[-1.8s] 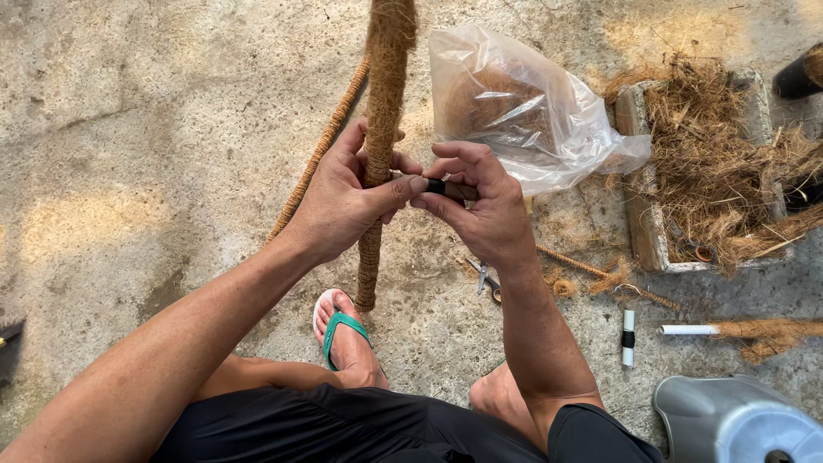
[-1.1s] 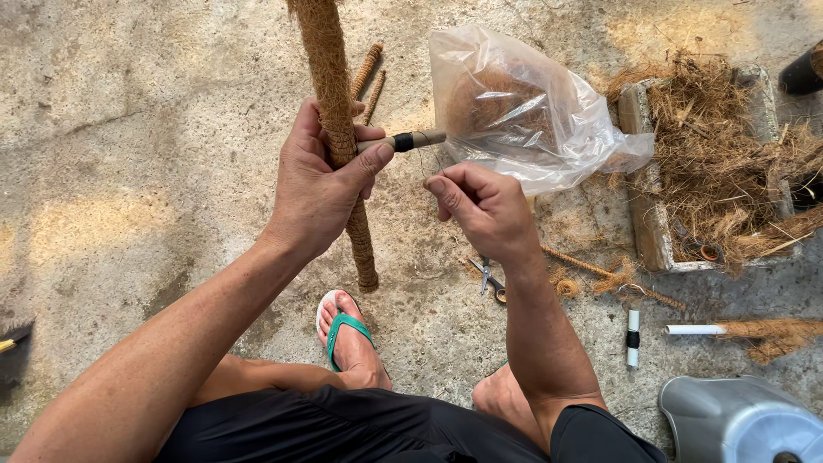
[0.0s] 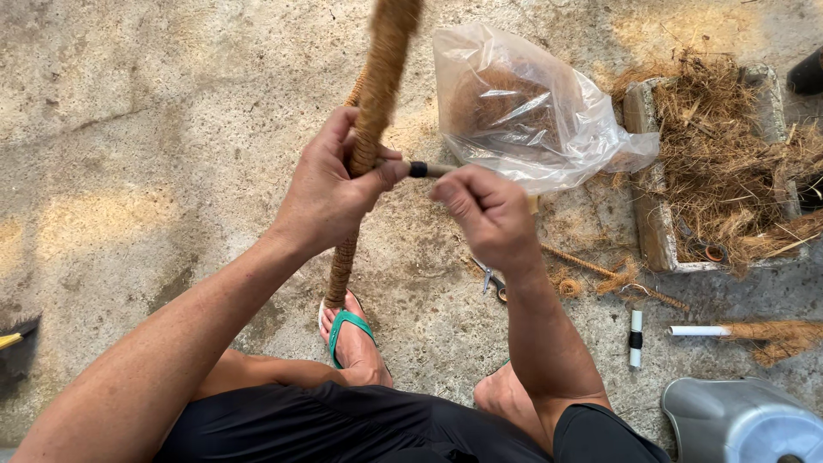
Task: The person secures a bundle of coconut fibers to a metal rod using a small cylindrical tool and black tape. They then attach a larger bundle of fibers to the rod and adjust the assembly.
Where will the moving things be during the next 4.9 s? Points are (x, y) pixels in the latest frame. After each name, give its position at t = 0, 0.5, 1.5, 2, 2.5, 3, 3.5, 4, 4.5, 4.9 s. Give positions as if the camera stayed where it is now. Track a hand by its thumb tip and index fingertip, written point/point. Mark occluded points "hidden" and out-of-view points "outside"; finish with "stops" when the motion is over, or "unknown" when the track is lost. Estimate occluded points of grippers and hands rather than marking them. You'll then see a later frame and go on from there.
coconut-fiber-wrapped gray pole: (366, 141) (381, 156) (370, 155) (359, 153) (353, 150) (358, 147) (355, 153) (349, 149) (343, 147) (340, 147)
small tan tube with black thread: (419, 170) (424, 196) (427, 199) (420, 181) (414, 169) (409, 176) (416, 168) (412, 162) (407, 152) (405, 144)
left hand: (400, 172)/(383, 135) (409, 190)/(399, 151) (403, 191)/(396, 150) (396, 174)/(390, 140) (390, 162)/(378, 132) (394, 173)/(379, 142) (392, 159)/(378, 137) (385, 150)/(376, 127) (379, 142)/(369, 118) (373, 134)/(363, 113)
right hand: (443, 193)/(433, 200) (459, 173)/(447, 187) (427, 191)/(416, 202) (413, 208)/(404, 218) (414, 213)/(405, 222) (423, 197)/(416, 201) (428, 186)/(414, 191) (512, 138)/(481, 129) (421, 196)/(411, 181) (399, 206)/(386, 195)

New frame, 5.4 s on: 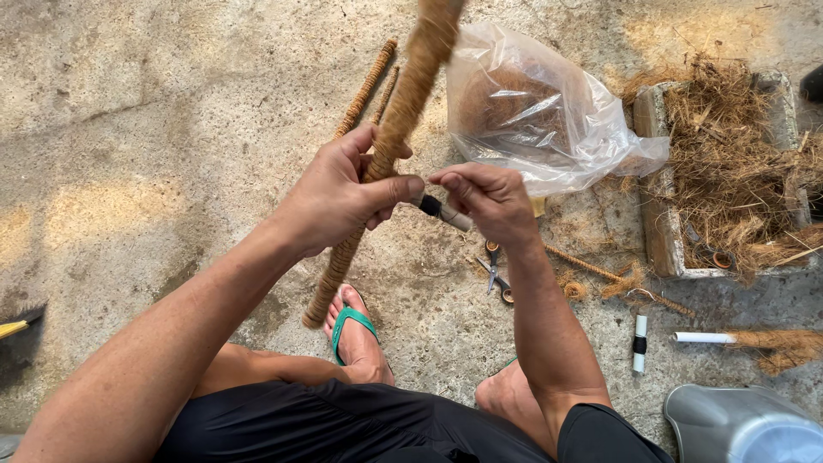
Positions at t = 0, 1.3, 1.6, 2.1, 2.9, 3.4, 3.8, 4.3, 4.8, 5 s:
coconut-fiber-wrapped gray pole: (385, 154) (388, 146) (386, 140) (367, 136) (397, 152) (423, 146) (398, 142) (384, 139) (361, 135) (357, 133)
small tan tube with black thread: (432, 206) (422, 207) (415, 193) (410, 178) (453, 174) (468, 191) (468, 199) (539, 199) (654, 163) (664, 150)
left hand: (418, 188)/(409, 157) (412, 191)/(395, 159) (408, 177)/(387, 151) (400, 161)/(384, 142) (380, 167)/(408, 142) (402, 180)/(417, 137) (400, 169)/(393, 120) (401, 171)/(386, 124) (381, 151)/(362, 108) (376, 148)/(356, 106)
right hand: (450, 183)/(440, 176) (442, 197)/(431, 198) (430, 191)/(427, 186) (408, 194)/(416, 175) (427, 188)/(427, 168) (429, 178)/(429, 175) (432, 199)/(432, 200) (498, 191)/(502, 185) (606, 143)/(608, 152) (625, 120)/(626, 143)

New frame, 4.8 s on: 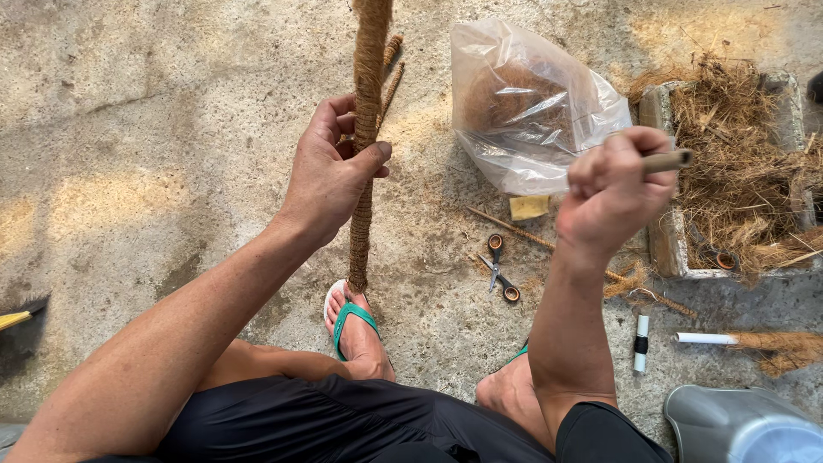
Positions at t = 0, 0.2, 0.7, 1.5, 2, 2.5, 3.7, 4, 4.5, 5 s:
coconut-fiber-wrapped gray pole: (366, 129) (362, 126) (372, 126) (374, 127) (383, 130) (401, 149) (371, 166) (355, 165) (339, 140) (359, 147)
small tan tube with black thread: (658, 163) (668, 151) (554, 144) (497, 151) (489, 158) (479, 147) (588, 229) (581, 227) (439, 272) (426, 282)
left hand: (386, 145)/(368, 101) (382, 142)/(362, 99) (375, 156)/(368, 102) (383, 162)/(370, 121) (390, 171)/(374, 129) (400, 178)/(394, 150) (367, 172)/(381, 167) (364, 173)/(379, 172) (364, 160)/(374, 160) (379, 162)/(390, 152)
right hand: (611, 143)/(613, 152) (630, 120)/(631, 144) (527, 142)/(524, 132) (469, 161)/(470, 141) (457, 157)/(451, 150) (477, 142)/(452, 139) (583, 238)/(572, 230) (577, 227)/(564, 226) (443, 287)/(443, 275) (417, 258)/(422, 245)

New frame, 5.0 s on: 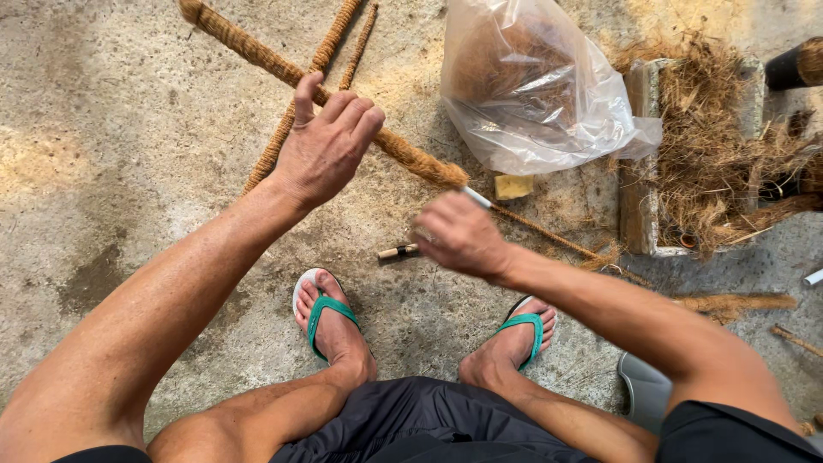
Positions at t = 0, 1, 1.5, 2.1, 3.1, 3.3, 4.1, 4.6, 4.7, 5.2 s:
coconut-fiber-wrapped gray pole: (334, 103) (444, 81) (344, 11) (366, 53) (493, 108) (496, 105) (506, 100) (510, 97) (519, 95) (527, 94)
tuft of light brown coconut fiber: hidden hidden (506, 181) (564, 208) (614, 229) stops
left hand: (359, 124)/(376, 113) (473, 90)/(460, 101) outside (381, 45)/(380, 47) (494, 135)/(495, 119) (490, 127)/(495, 116) (500, 125)/(510, 98) (490, 123)/(507, 93) (493, 122)/(512, 73) (501, 130)/(531, 56)
right hand: (409, 237)/(415, 223) (467, 150)/(469, 151) (481, 191)/(487, 185) (554, 222)/(565, 201) (490, 161)/(468, 128) (492, 162)/(465, 135) (521, 141)/(520, 130) (513, 143)/(519, 95) (522, 135)/(525, 91) (538, 112)/(525, 84)

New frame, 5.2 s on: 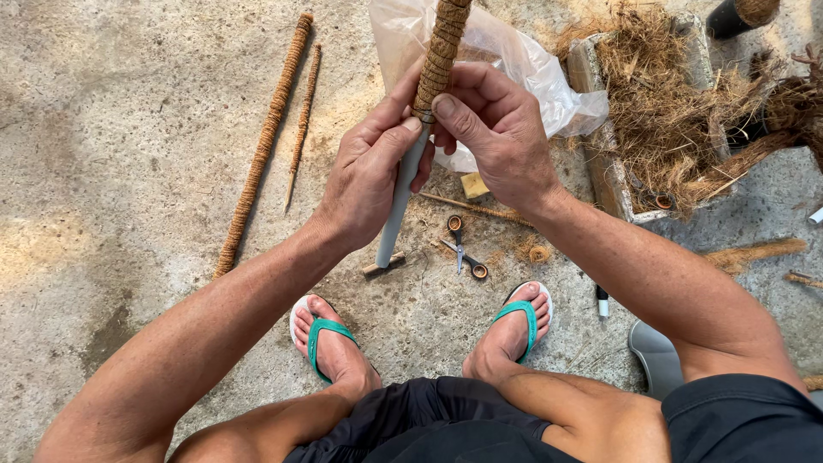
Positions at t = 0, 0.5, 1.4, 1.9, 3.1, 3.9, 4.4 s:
coconut-fiber-wrapped gray pole: (431, 90) (437, 86) outside (530, 56) (523, 63) (467, 38) (457, 32)
dark brown coconut husk piece: (746, 157) (746, 157) (746, 157) (777, 152) outside (561, 46) (492, 109)
left hand: (413, 124)/(427, 57) (418, 116)/(429, 80) outside (522, 112)/(516, 77) (508, 132)/(503, 100) (462, 90)/(473, 62) (480, 109)/(467, 63)
right hand: (444, 104)/(430, 82) (438, 108)/(436, 70) (704, 45)/(686, 59) (747, 163)/(776, 172) outside (589, 149)/(602, 127) (542, 175)/(543, 135)

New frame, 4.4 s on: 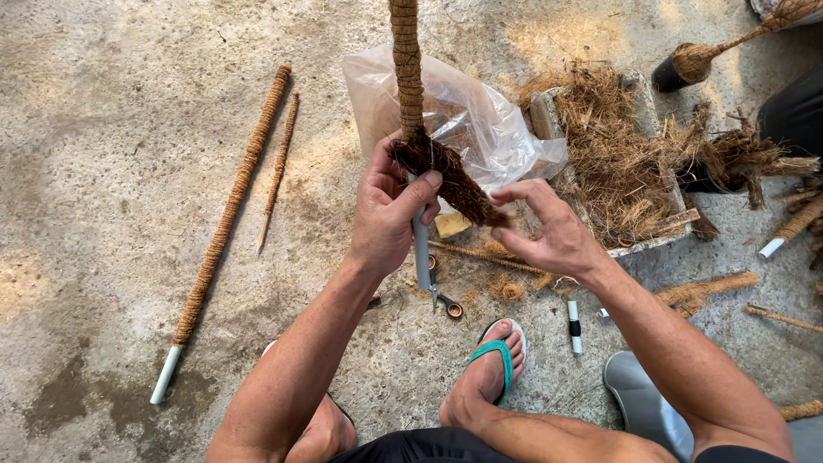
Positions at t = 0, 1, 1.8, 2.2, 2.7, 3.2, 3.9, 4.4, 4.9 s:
coconut-fiber-wrapped gray pole: (411, 109) (426, 121) (425, 126) (436, 131) (466, 137) (473, 141) stops
dark brown coconut husk piece: (447, 177) (460, 192) (467, 193) (524, 151) (555, 132) (525, 145) (526, 140) (511, 141) (508, 146)
left hand: (436, 178)/(422, 135) (455, 203)/(436, 158) (449, 202)/(436, 158) (423, 195)/(442, 164) (433, 213)/(449, 186) (440, 212)/(455, 182) (439, 215)/(455, 188) (439, 213)/(455, 184) (440, 217)/(456, 192)
right hand: (500, 231)/(499, 195) (474, 207)/(475, 186) (463, 209)/(456, 182) (511, 172)/(510, 143) (543, 148)/(550, 119) (514, 166)/(522, 114) (519, 159)/(527, 111) (503, 160)/(506, 113) (502, 157)/(507, 110)

